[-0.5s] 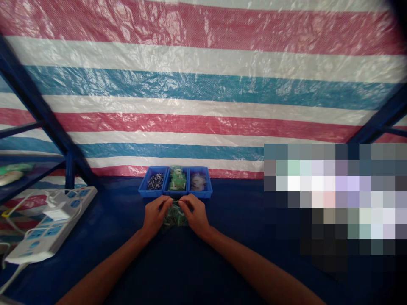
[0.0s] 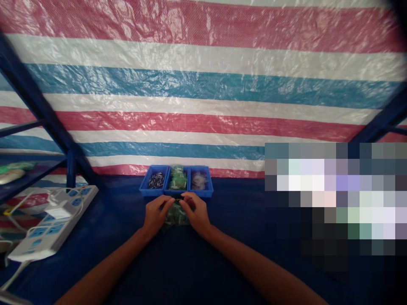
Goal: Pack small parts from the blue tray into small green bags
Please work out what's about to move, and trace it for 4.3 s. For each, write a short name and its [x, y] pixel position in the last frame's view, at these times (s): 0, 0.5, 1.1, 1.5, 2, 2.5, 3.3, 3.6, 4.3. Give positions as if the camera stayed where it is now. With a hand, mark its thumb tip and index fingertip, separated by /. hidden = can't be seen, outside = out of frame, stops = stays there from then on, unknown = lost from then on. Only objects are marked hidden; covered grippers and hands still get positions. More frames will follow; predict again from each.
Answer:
left hand: [173, 201]/[173, 204] [174, 202]/[176, 201] [172, 200]/[177, 192] [174, 201]/[173, 196] [174, 201]/[174, 199] [174, 200]/[174, 201] [176, 203]/[175, 203] [175, 203]/[174, 209] [177, 204]/[176, 199]
right hand: [182, 202]/[181, 197] [183, 201]/[180, 207] [187, 198]/[180, 199] [185, 200]/[180, 198] [180, 204]/[178, 206] [185, 199]/[183, 207] stops

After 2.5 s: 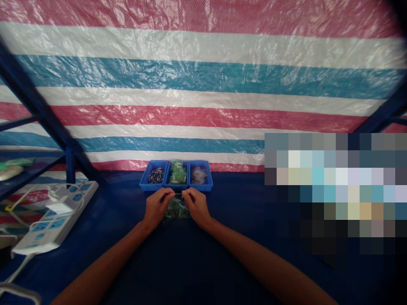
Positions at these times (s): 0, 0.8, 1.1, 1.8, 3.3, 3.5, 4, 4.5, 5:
left hand: [173, 194]/[174, 195] [175, 196]/[175, 197] [174, 197]/[174, 202] [176, 198]/[176, 193] [174, 195]/[174, 194] [174, 195]/[175, 194] [169, 192]/[173, 186] [168, 185]/[170, 179] [174, 197]/[178, 192]
right hand: [185, 192]/[183, 200] [185, 193]/[183, 200] [183, 194]/[181, 198] [186, 193]/[183, 200] [186, 193]/[180, 193] [185, 193]/[179, 192] [186, 193]/[180, 193] stops

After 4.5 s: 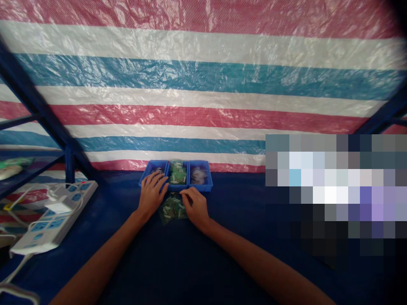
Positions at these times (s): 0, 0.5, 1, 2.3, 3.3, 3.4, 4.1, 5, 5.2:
left hand: [168, 185]/[170, 179] [174, 198]/[178, 192] [175, 199]/[178, 196] [175, 197]/[178, 192] [172, 192]/[174, 194] [172, 191]/[173, 194] [172, 194]/[173, 198] stops

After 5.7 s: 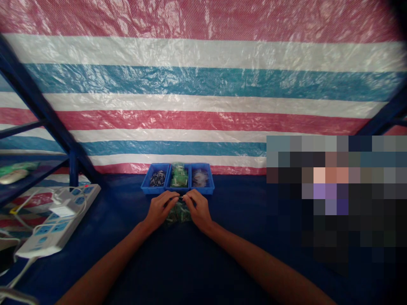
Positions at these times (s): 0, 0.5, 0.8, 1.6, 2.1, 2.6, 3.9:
small thin black part with metal tip: [181, 197] [179, 196] [179, 197] [170, 191] [168, 196] [170, 193] [177, 198]
left hand: [177, 200]/[180, 197] [175, 198]/[178, 201] [175, 199]/[175, 205] [165, 189]/[171, 191] [168, 188]/[172, 191] [171, 192]/[168, 196] [176, 197]/[174, 193]

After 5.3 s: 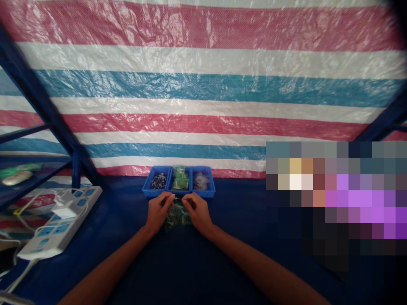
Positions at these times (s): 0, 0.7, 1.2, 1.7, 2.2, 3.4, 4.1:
left hand: [174, 197]/[174, 202] [176, 199]/[177, 196] [176, 199]/[176, 206] [177, 201]/[174, 193] [175, 200]/[174, 196] [177, 200]/[176, 201] [176, 199]/[177, 202]

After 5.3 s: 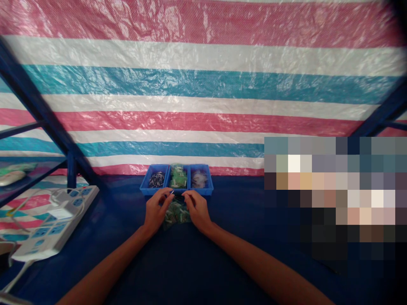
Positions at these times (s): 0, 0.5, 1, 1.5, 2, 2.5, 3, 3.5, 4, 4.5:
left hand: [172, 196]/[173, 191] [171, 196]/[175, 193] [173, 198]/[175, 193] [175, 198]/[174, 198] [173, 196]/[173, 203] [173, 199]/[173, 192] [172, 196]/[171, 191] [172, 197]/[173, 192] [174, 198]/[174, 200] [172, 196]/[170, 208]

